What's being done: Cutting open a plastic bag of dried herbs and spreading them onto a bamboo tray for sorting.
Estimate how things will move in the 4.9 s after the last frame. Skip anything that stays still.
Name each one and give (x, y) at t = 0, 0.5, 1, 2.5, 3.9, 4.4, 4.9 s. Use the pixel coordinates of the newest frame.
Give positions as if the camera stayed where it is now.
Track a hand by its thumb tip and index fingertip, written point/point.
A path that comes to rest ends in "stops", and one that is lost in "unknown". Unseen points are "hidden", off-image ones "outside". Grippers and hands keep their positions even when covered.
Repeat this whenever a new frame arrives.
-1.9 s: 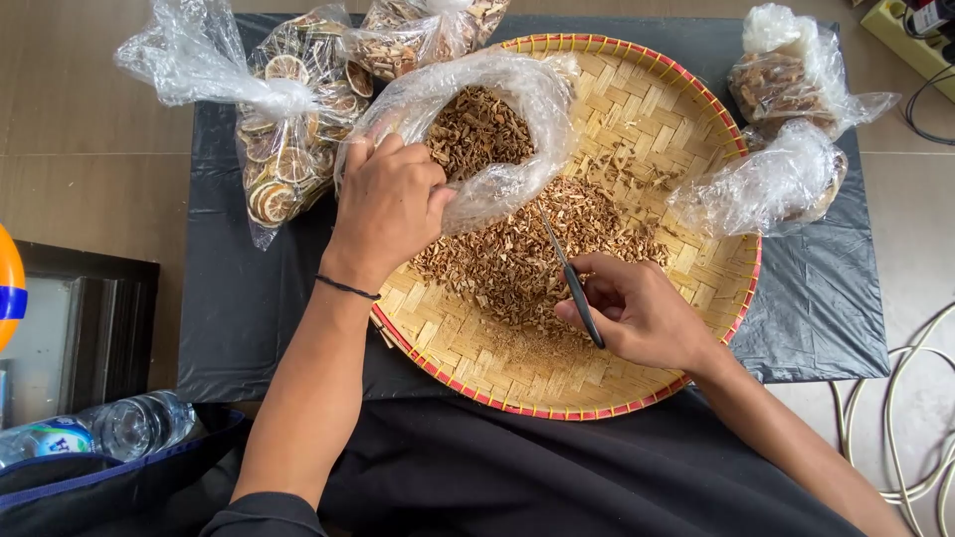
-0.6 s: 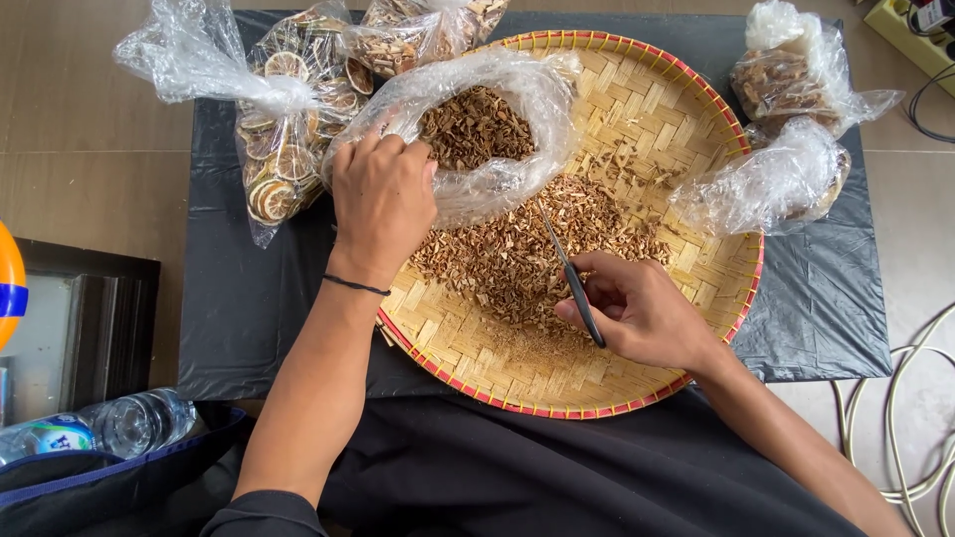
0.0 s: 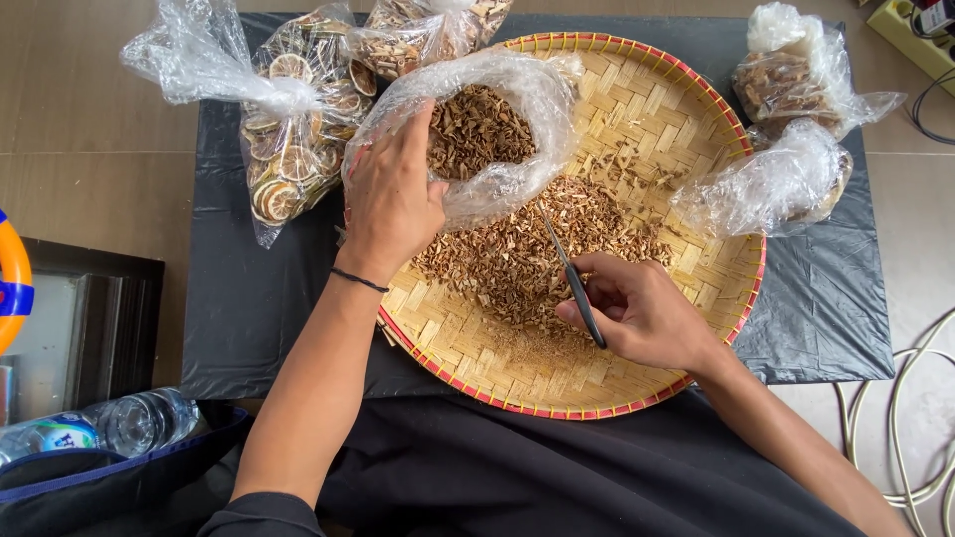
handful of dried herb pieces: hidden hidden hidden (456, 162) (526, 220) (537, 234) (539, 235)
left hand: (433, 185)/(431, 89) (450, 187)/(436, 97) (455, 179)/(452, 102) (446, 167)/(455, 162) (517, 221)/(524, 239) (533, 227)/(534, 233) (534, 237)/(530, 243)

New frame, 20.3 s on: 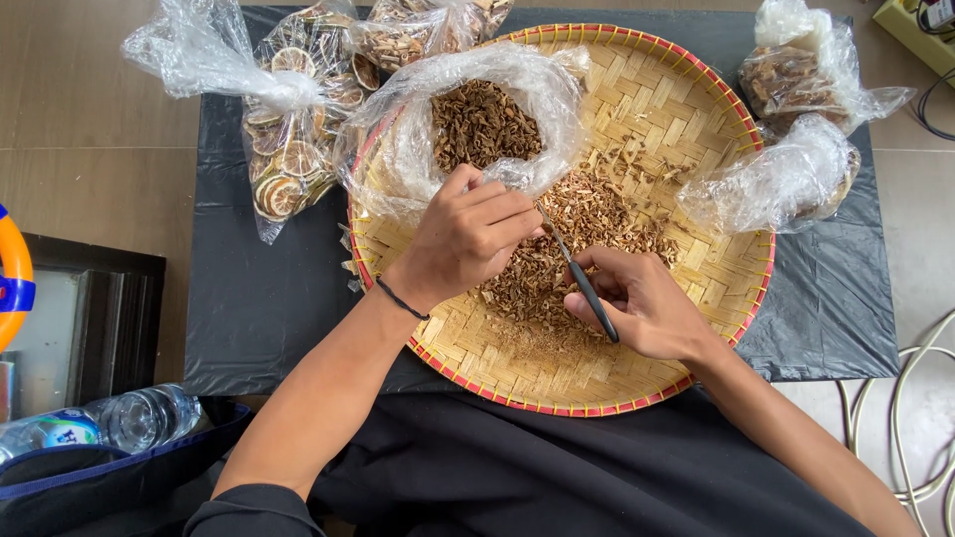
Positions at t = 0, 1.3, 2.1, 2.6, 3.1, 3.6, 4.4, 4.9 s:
left hand: (545, 222)/(547, 223) (548, 225)/(540, 233) (547, 230)/(535, 239) (542, 223)/(529, 240) (543, 231)/(533, 245) (544, 236)/(538, 241) (548, 231)/(549, 237) (542, 231)/(554, 235)

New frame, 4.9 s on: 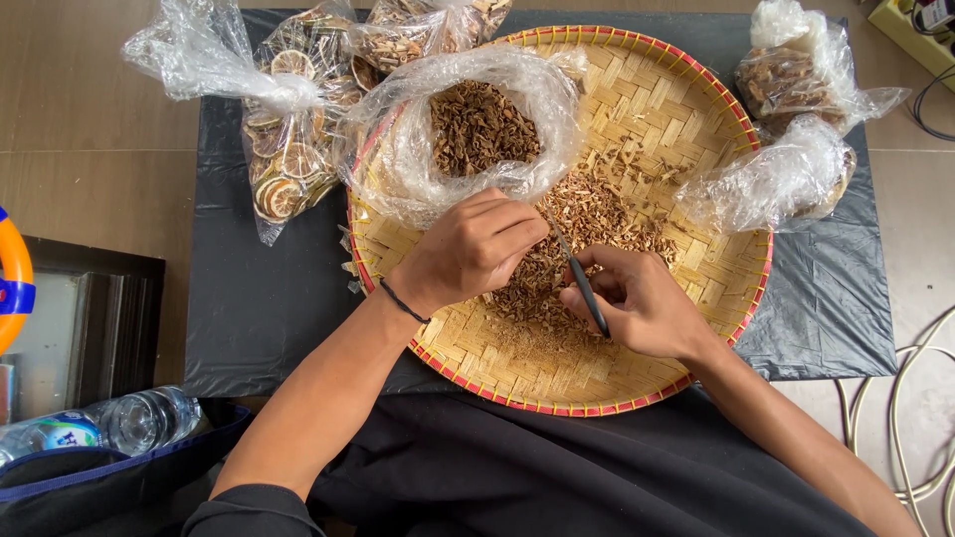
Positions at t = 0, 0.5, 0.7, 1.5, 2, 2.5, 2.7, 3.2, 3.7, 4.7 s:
left hand: (542, 232)/(553, 236) (536, 221)/(549, 231) (538, 220)/(548, 225) (543, 221)/(539, 230) (544, 221)/(539, 230) (545, 221)/(540, 230) (542, 221)/(539, 232) (537, 223)/(535, 238) stops

